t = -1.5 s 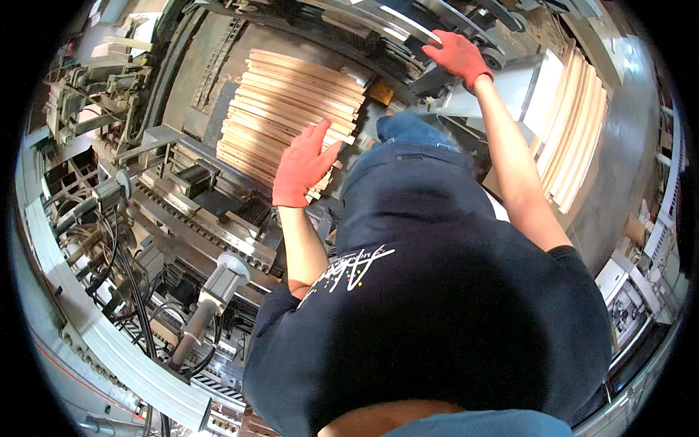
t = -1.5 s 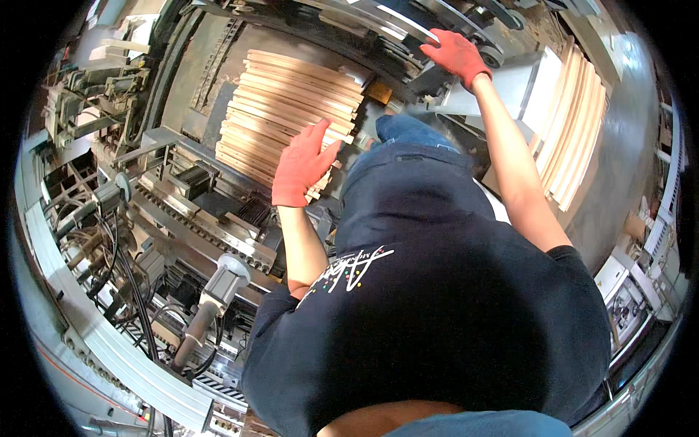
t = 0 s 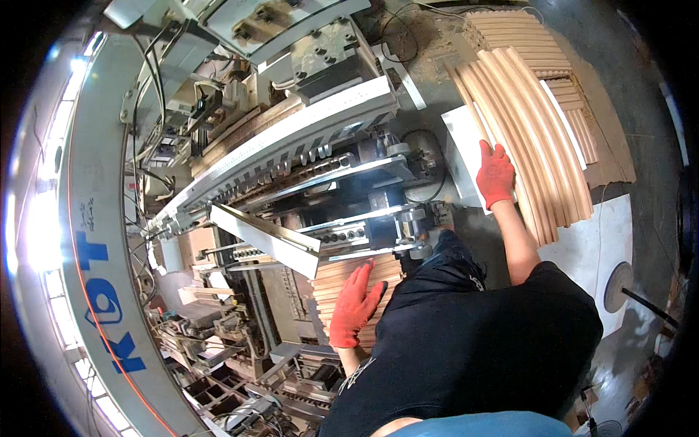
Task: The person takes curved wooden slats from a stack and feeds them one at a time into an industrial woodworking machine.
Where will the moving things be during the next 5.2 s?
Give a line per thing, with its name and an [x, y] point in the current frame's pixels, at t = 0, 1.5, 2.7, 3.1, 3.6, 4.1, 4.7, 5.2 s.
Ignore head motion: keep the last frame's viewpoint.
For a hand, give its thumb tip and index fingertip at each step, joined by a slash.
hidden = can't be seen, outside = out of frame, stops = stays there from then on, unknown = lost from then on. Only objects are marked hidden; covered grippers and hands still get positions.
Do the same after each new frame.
white board jig: [268, 239] [268, 239] [259, 241] [256, 240] [255, 233] [258, 235] [262, 207] [263, 202]
curved wooden slat: [494, 147] [300, 224] [263, 219] [259, 224] hidden hidden hidden hidden
left hand: [380, 286]/[369, 263] [326, 245]/[337, 220] [289, 241]/[268, 249] [284, 240]/[268, 249] [287, 227]/[265, 235] [272, 234]/[268, 244] [283, 203]/[273, 205] [281, 200]/[269, 200]
right hand: [486, 163]/[487, 142] [435, 247]/[434, 232] [323, 225]/[310, 212] [301, 234]/[298, 225] [299, 224]/[295, 222] [305, 232]/[300, 225] [303, 184]/[301, 182] [308, 181]/[306, 174]

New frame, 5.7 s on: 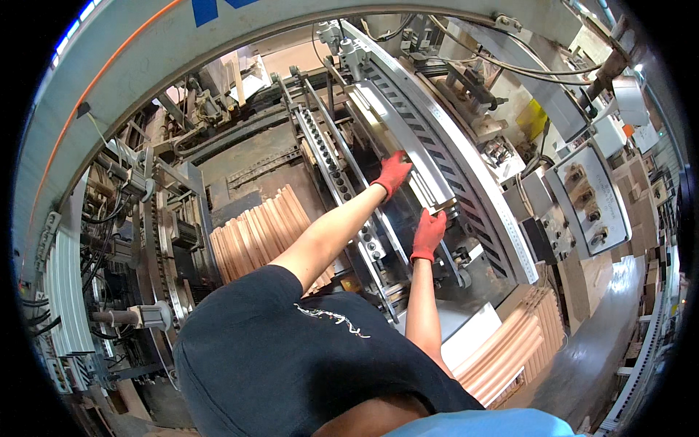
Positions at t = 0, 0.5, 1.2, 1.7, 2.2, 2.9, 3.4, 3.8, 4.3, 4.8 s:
white board jig: [404, 145] [401, 143] [396, 151] [396, 151] [399, 145] [408, 148] [396, 154] [391, 147] [373, 144] [385, 145]
left hand: [412, 163]/[406, 151] [401, 124]/[376, 114] [370, 114]/[364, 121] [370, 120]/[368, 124] [362, 125]/[367, 130] [374, 126]/[383, 137] [380, 125]/[373, 132] [381, 123]/[374, 125] [369, 134]/[357, 124] [367, 125]/[366, 129]
right hand: [425, 210]/[437, 212] [420, 207]/[444, 206] [419, 209]/[430, 206] [432, 217]/[435, 220] [436, 211]/[438, 212] [438, 216]/[448, 212] [428, 216]/[429, 215] [408, 228]/[418, 217] [381, 253]/[386, 257] [385, 253]/[389, 258]

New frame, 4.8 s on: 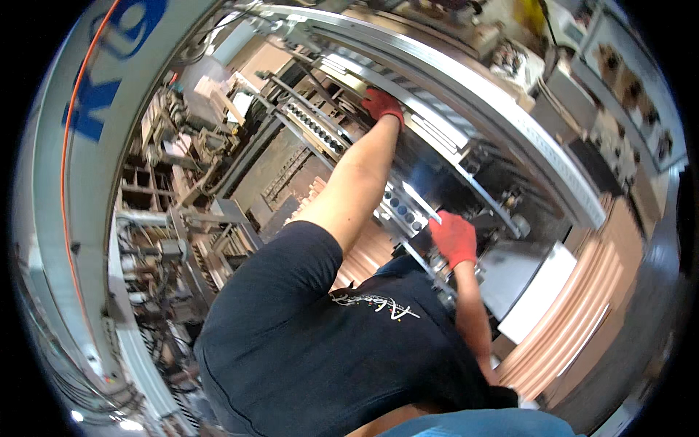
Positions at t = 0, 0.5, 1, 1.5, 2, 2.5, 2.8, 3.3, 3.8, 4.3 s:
white board jig: [398, 101] [412, 97] [406, 97] [417, 96] [407, 93] [403, 104] [367, 118] [375, 113] [369, 117] [368, 120]
curved wooden slat: hidden hidden hidden hidden hidden hidden hidden hidden [399, 120] [419, 148]
left hand: [368, 88]/[370, 92] [381, 84]/[379, 98] [378, 85]/[376, 100] [391, 85]/[382, 102] [442, 138]/[446, 141] [416, 169]/[413, 172] [378, 166]/[382, 175] [422, 161]/[380, 140] [406, 172]/[370, 148] [379, 147]/[400, 136]
right hand: [431, 221]/[439, 224] [440, 220]/[449, 224] [439, 220]/[448, 223] [442, 218]/[450, 221] [444, 198]/[448, 195] [461, 152]/[457, 149] [410, 183]/[418, 169] [420, 181]/[425, 164] [431, 175]/[443, 177] [477, 251]/[490, 241]

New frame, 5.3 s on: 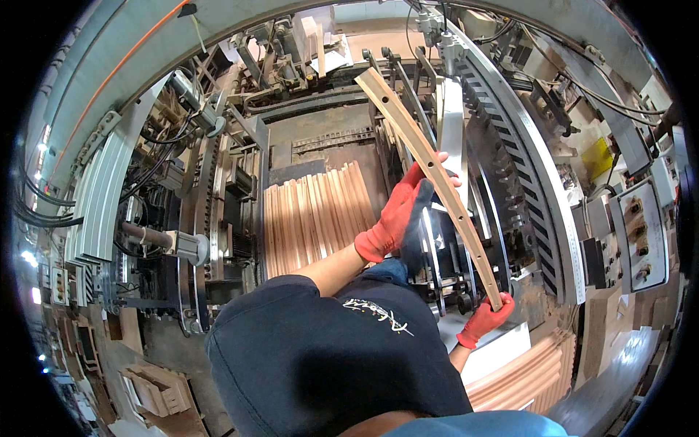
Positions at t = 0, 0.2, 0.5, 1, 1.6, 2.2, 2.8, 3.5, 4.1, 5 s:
curved wooden slat: [439, 178] [441, 184] [448, 192] [471, 214] [472, 214] [341, 200] [319, 225] [309, 233] [301, 228] hidden
left hand: [428, 181]/[443, 154] [427, 178]/[442, 158] [428, 178]/[444, 159] [432, 177]/[447, 161] [416, 167]/[435, 154] [354, 230]/[346, 229] [329, 244]/[328, 250] [335, 265]/[324, 262] [366, 248]/[359, 246] [473, 330]/[482, 370]
right hand: [492, 301]/[501, 295] [497, 305]/[507, 302] [506, 314]/[520, 310] [519, 329]/[538, 331] [526, 326]/[545, 327] [432, 283]/[444, 260] [441, 284]/[447, 267] [442, 286]/[447, 274] [438, 281]/[442, 269] [454, 381]/[473, 378]

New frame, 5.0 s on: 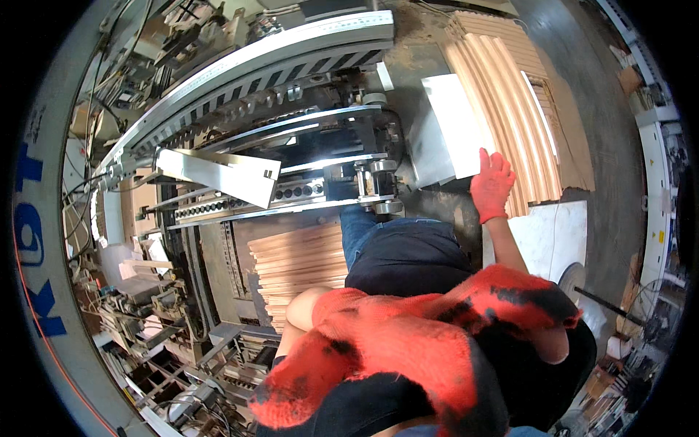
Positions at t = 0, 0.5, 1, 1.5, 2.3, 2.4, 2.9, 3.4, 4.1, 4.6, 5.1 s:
white board jig: [218, 175] [218, 175] [218, 175] [218, 175] [215, 170] [212, 171] [212, 175] [207, 171] [221, 129] [217, 126] [220, 135]
curved wooden slat: [481, 120] [485, 122] [483, 110] [289, 137] [233, 152] [229, 153] [222, 156] [241, 156] hidden hidden hidden
left hand: [362, 253]/[438, 223] [345, 180]/[442, 173] [325, 195]/[365, 176] [351, 171]/[338, 137] [250, 164]/[219, 180] [244, 171]/[219, 185] [239, 168]/[222, 184] [251, 160]/[224, 176] [215, 133]/[211, 153] [212, 120]/[209, 147] [201, 148]/[203, 157]
right hand: [480, 172]/[481, 149] [493, 173]/[495, 154] [467, 180]/[476, 166] [436, 169]/[425, 150] [297, 161]/[293, 148] [282, 160]/[281, 152] [260, 159]/[262, 152] [261, 149]/[266, 146] [289, 97]/[296, 97] [268, 111]/[273, 101] [279, 114]/[283, 107]

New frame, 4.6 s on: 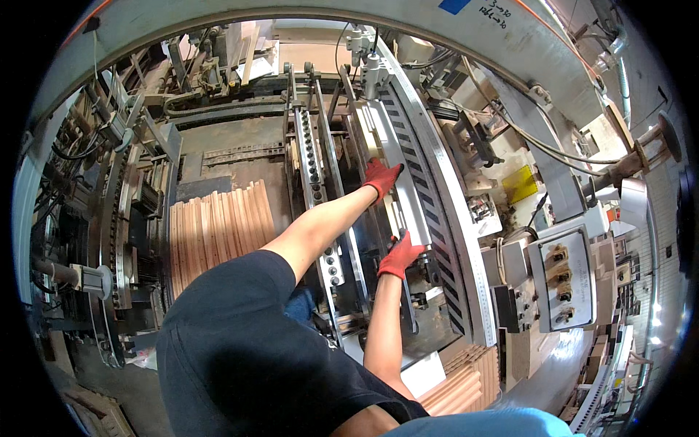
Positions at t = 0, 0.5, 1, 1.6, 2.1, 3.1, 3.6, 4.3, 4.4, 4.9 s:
left hand: [401, 167]/[372, 159] [374, 153]/[362, 151] [370, 152]/[361, 154] [370, 150]/[361, 155] [368, 151]/[363, 161] [377, 147]/[361, 156] [368, 140]/[359, 152] [367, 145]/[359, 158] [373, 151]/[363, 164] [367, 150]/[358, 161]
right hand: [408, 231]/[415, 233] [405, 242]/[409, 243] [402, 248]/[409, 246] [408, 257]/[406, 257] [401, 251]/[402, 266] [353, 283]/[357, 284] stops

